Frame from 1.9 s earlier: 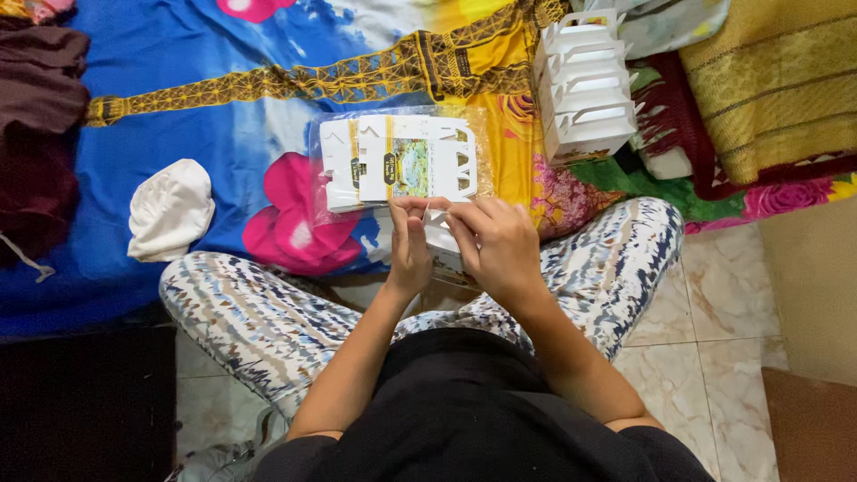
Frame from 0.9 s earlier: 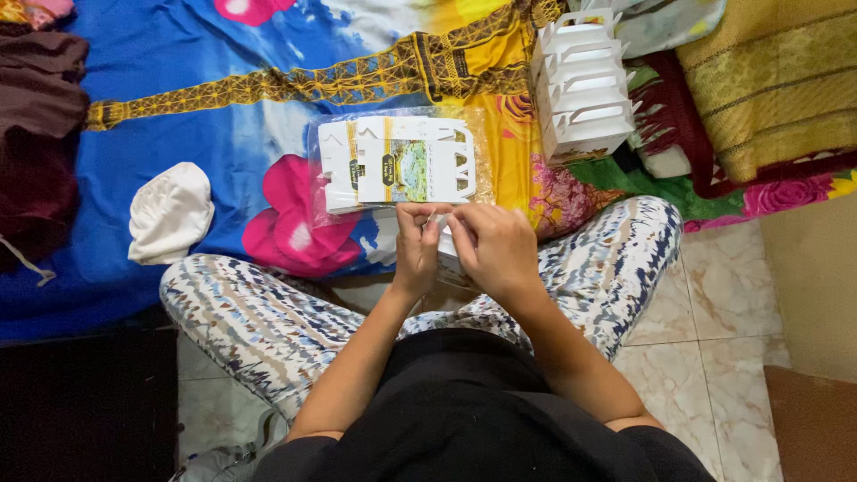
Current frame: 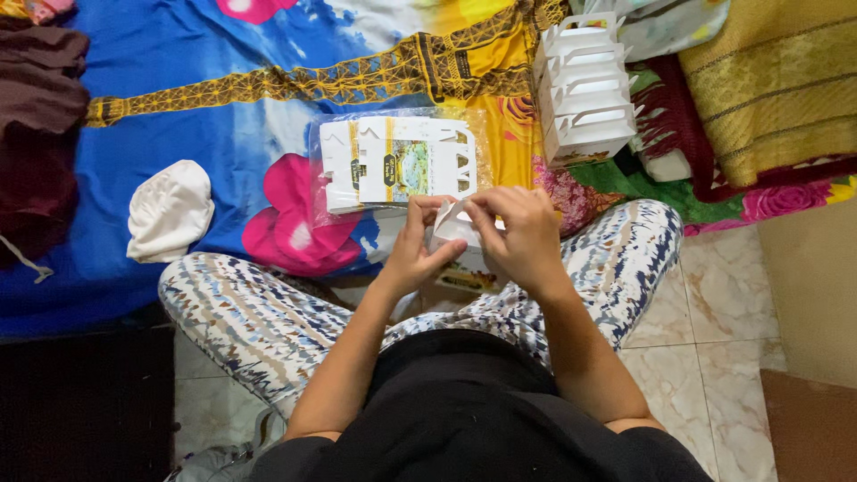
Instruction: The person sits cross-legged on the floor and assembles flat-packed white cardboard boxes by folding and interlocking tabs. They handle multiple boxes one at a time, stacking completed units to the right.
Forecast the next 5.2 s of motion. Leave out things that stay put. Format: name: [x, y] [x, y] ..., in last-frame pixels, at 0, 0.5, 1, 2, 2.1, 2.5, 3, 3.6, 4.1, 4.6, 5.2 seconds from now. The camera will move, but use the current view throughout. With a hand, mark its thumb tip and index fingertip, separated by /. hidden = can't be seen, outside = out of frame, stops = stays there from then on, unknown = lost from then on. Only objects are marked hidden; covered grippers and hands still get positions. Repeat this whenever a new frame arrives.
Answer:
white cardboard gable box with handle: [462, 238] [460, 229] [505, 182] [610, 142] [610, 141] [604, 121] [591, 115] [596, 124] stops
printed white cardboard box blank: [415, 161] [415, 161] [415, 161] [415, 161] [415, 161] [415, 161] [415, 161] [415, 161] [428, 169] [427, 167] [434, 149]
white cardboard gable box with handle: [591, 131] [591, 131] [591, 131] [591, 131] [590, 125] [589, 102] [583, 90] [591, 92] stops
white cardboard gable box with handle: [587, 96] [587, 96] [587, 96] [587, 96] [591, 95] [591, 72] [582, 57] stops
white cardboard gable box with handle: [583, 67] [583, 67] [583, 67] [583, 67] [588, 67] [589, 44] [581, 28] stops
white cardboard gable box with handle: [578, 37] [578, 37] [578, 37] [578, 37] [585, 39] [587, 14] outside [574, 6] stops
left hand: [464, 244]/[444, 205] [444, 244]/[425, 181] [471, 206]/[448, 168] [562, 191]/[522, 122] [566, 192]/[523, 124] [561, 175]/[528, 110] [557, 163]/[523, 100] [450, 205]/[427, 172] [412, 215]/[370, 187] [405, 214]/[383, 187] [402, 186]/[382, 164]
right hand: [468, 208]/[472, 206] [485, 193]/[492, 190] [572, 168]/[564, 147] [580, 195]/[616, 145] [576, 196]/[609, 149] [569, 177]/[599, 134] [566, 167]/[599, 126] [515, 187]/[523, 166] [475, 182]/[489, 172] [486, 176]/[497, 160] [497, 167]/[514, 146]

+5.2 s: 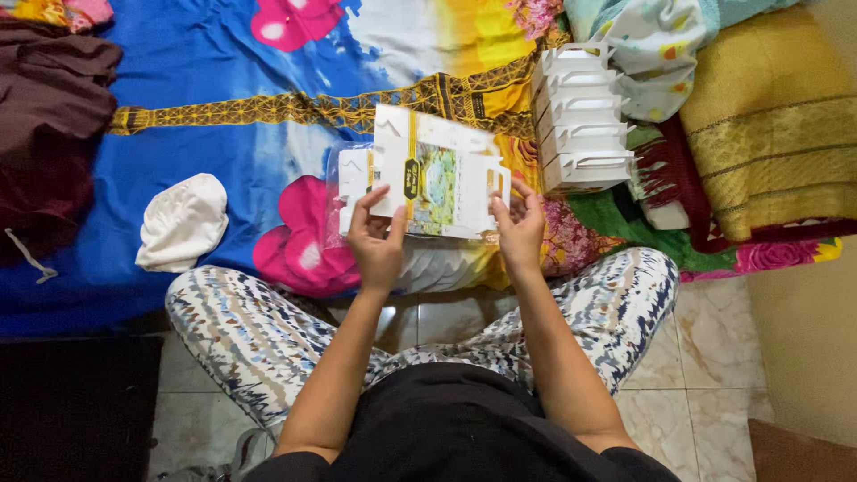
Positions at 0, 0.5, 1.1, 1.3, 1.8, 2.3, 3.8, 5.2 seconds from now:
printed white cardboard box blank: [438, 175] [449, 261] [472, 235] [478, 243] [478, 242] [470, 240] [487, 305] [465, 306]
left hand: [404, 208]/[386, 185] [400, 214]/[372, 179] [486, 286]/[406, 186] [488, 294]/[424, 191] [444, 277]/[450, 229] [436, 241]/[436, 226] [442, 295]/[404, 244] [440, 292]/[427, 264]
right hand: [495, 197]/[512, 179] [490, 224]/[490, 198] [529, 221]/[512, 192] [516, 242]/[511, 187] [492, 241]/[507, 192] [502, 233]/[513, 213] [514, 294]/[543, 248] [514, 296]/[529, 268]

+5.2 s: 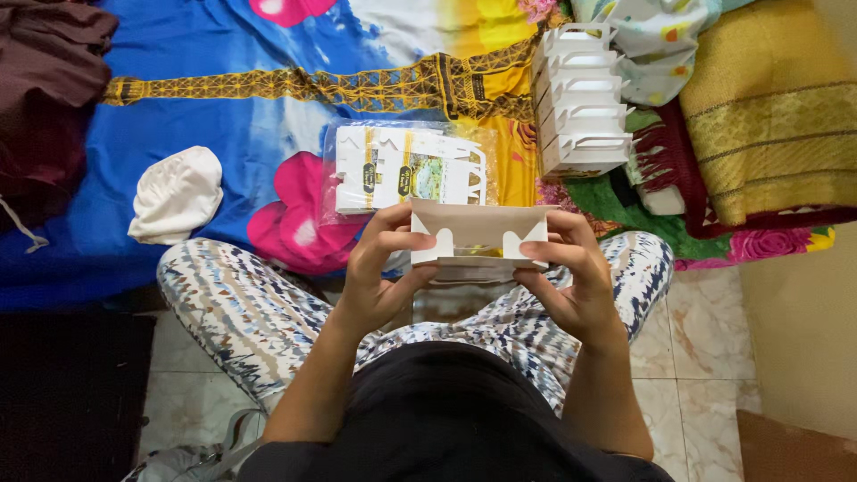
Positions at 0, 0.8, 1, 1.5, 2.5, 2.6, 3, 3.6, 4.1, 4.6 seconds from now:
left hand: [439, 269]/[427, 239] [446, 273]/[426, 237] [445, 275]/[432, 249] [456, 278]/[450, 228] [447, 264]/[433, 238] [448, 259]/[434, 238] [428, 239]/[421, 234] [438, 247]/[425, 237] [437, 243]/[421, 229] [450, 264]/[439, 230]
right hand: [513, 275]/[530, 245] [521, 264]/[548, 226] [522, 265]/[546, 240] [526, 253]/[530, 239] [525, 255]/[527, 239] [522, 250]/[533, 228] [500, 254]/[504, 228] [503, 257]/[529, 217] [511, 243]/[516, 229] [498, 253]/[499, 229]

